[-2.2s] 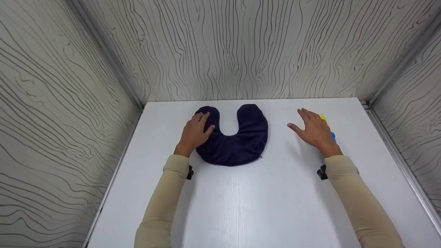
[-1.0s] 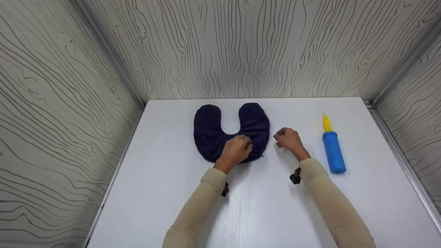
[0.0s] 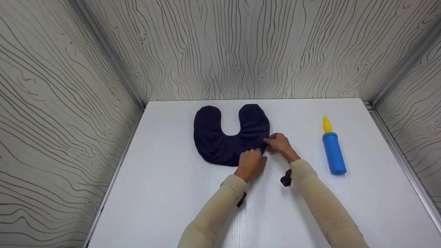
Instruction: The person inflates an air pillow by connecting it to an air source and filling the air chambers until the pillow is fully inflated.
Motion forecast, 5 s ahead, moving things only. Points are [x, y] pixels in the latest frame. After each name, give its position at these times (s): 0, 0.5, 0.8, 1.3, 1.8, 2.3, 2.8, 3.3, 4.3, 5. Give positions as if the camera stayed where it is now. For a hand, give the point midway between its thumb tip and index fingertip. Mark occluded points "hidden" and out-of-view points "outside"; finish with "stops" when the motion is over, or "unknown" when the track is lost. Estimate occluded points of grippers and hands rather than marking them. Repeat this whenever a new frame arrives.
left hand: [267, 163] [266, 162] [265, 161] [265, 164] [266, 164] [265, 163] [263, 164] [259, 167] [255, 167] [254, 167]
right hand: [271, 146] [271, 148] [270, 147] [267, 147] [267, 148] [267, 147] [267, 147] [268, 145] [267, 149] [262, 154]

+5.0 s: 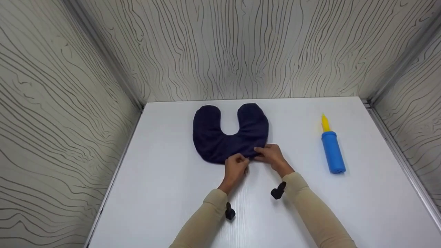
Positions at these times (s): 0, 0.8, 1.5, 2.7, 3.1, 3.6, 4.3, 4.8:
navy U-shaped neck pillow: [230, 145] [230, 144] [231, 143] [236, 142] [238, 141] stops
left hand: [254, 167] [247, 168] [239, 166] [227, 163] [223, 162] [221, 163] [225, 163] [234, 164]
right hand: [261, 154] [262, 153] [262, 152] [268, 150] [270, 149] [272, 148] [271, 148] [271, 143]

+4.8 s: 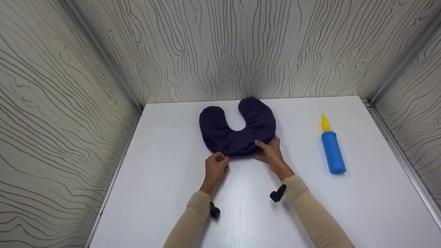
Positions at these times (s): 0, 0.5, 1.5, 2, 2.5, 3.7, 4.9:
left hand: [233, 165] [236, 166] [227, 162] [226, 162] [224, 161] [222, 160] [243, 157]
right hand: [270, 144] [268, 147] [264, 150] [264, 150] [263, 150] [263, 150] [267, 154]

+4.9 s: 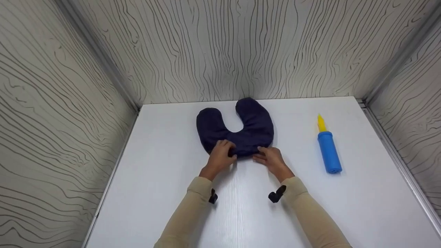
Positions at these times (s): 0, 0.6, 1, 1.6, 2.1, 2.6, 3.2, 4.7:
left hand: [241, 157] [242, 160] [248, 166] [256, 168] [257, 161] [258, 153] [248, 148] [239, 150]
right hand: [264, 154] [262, 154] [263, 150] [260, 145] [260, 143] [260, 144] [260, 147] [264, 146]

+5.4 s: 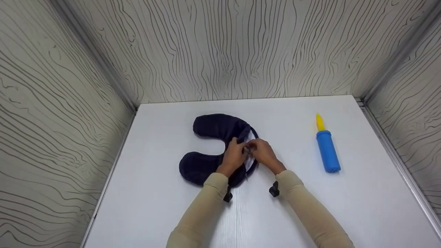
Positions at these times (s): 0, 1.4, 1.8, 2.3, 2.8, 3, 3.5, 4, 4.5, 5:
right hand: [255, 153] [252, 151] [252, 151] [253, 149] [253, 149] [254, 149] [258, 144] [275, 136] [293, 131] [307, 130]

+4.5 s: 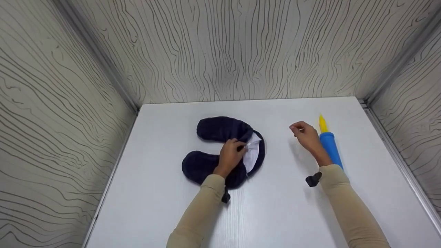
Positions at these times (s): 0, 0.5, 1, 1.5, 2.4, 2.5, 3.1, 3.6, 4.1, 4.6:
right hand: [296, 133] [310, 132] [325, 132] [332, 136] [332, 144] [332, 144] [332, 141] [331, 141] [328, 138] [325, 136]

